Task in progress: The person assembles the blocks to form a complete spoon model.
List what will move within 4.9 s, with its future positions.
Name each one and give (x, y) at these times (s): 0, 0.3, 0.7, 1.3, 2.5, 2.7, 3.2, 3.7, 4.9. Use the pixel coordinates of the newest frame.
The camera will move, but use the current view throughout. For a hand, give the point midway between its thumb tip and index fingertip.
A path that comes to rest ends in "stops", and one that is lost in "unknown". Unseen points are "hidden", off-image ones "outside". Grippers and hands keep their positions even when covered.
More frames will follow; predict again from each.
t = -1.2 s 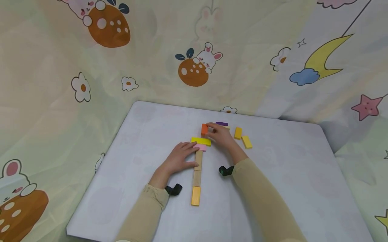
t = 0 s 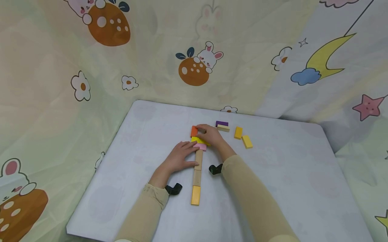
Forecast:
pale yellow block: (247, 142) (247, 142) (247, 142) hidden (247, 142) (246, 142) (246, 141) (246, 141) (236, 136)
right hand: (196, 131) (197, 131) (203, 131) (240, 134) (254, 143) (253, 142) (250, 141) (249, 141) (239, 137)

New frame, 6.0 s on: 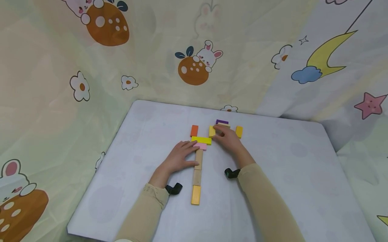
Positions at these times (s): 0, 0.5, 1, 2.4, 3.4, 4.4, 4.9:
right hand: (214, 132) (213, 133) (213, 133) (213, 133) (214, 133) (226, 130) (227, 132)

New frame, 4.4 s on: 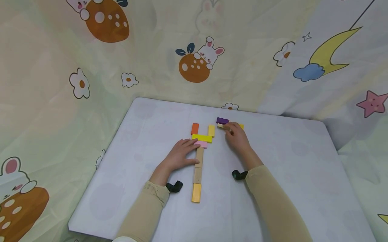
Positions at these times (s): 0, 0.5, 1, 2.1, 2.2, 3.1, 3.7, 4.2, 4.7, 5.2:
natural wood block with printed face: (222, 126) (222, 129) (222, 129) (222, 136) (222, 136) (222, 138) (221, 133) (209, 129) (204, 131) (203, 131)
right hand: (227, 128) (227, 130) (227, 130) (228, 138) (228, 138) (225, 137) (224, 133) (212, 129) (206, 131) (204, 131)

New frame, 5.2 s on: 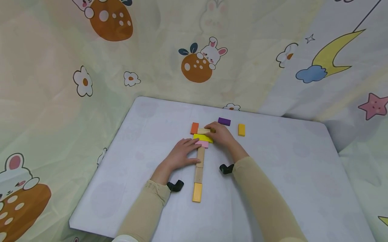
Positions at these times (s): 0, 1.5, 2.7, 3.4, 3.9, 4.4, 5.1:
golden yellow block: (241, 130) (241, 130) (241, 129) (238, 130) (238, 131) (237, 131) (221, 123)
left hand: (203, 153) (201, 144) (198, 140) (203, 146) unknown
right hand: (206, 131) (212, 131) (244, 130) (243, 132) (242, 132) (242, 131) (225, 123)

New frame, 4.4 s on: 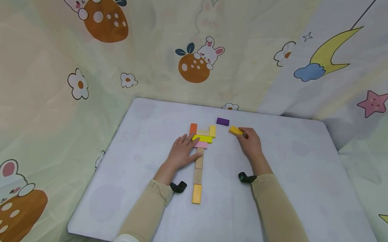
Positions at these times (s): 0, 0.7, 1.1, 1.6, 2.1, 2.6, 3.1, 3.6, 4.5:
golden yellow block: (236, 131) (219, 124) (209, 125) (203, 126) stops
right hand: (241, 131) (224, 124) (213, 124) (207, 125) (206, 127) (208, 127) (213, 124) (224, 121) (228, 122)

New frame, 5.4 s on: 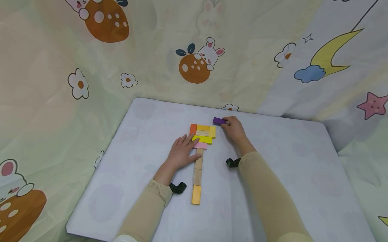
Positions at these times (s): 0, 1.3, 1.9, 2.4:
purple block: (219, 122) (207, 123) (205, 123) hidden
right hand: (224, 121) (211, 122) (210, 122) unknown

